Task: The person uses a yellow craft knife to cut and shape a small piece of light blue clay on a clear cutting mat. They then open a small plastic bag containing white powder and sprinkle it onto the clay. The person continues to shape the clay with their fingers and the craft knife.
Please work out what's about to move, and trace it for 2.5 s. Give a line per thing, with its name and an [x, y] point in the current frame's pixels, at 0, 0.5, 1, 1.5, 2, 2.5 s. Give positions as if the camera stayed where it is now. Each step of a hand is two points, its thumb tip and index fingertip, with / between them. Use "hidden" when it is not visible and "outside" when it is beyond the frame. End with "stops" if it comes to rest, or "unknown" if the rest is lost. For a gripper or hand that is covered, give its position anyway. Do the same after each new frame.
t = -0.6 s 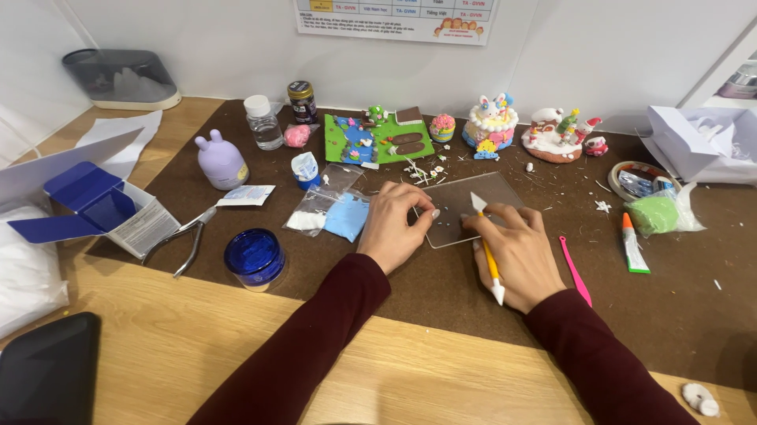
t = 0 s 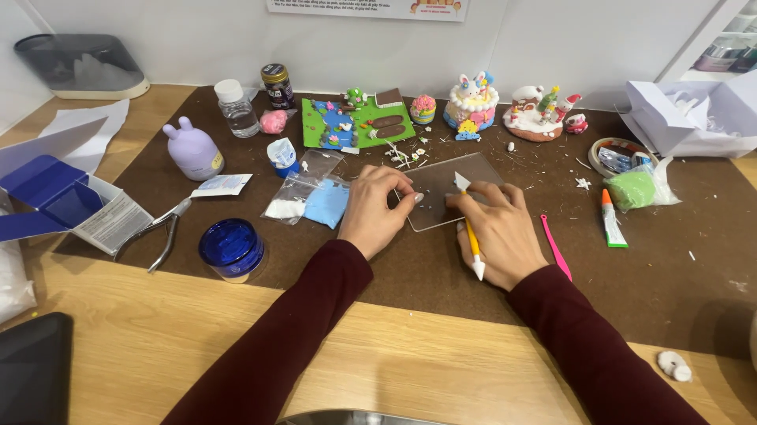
yellow craft knife with white tips: [471, 230] [473, 225] [481, 219] [464, 233] stops
right hand: [464, 230]/[452, 209] [461, 227]/[449, 204] [471, 221]/[459, 194] [453, 232]/[441, 213] stops

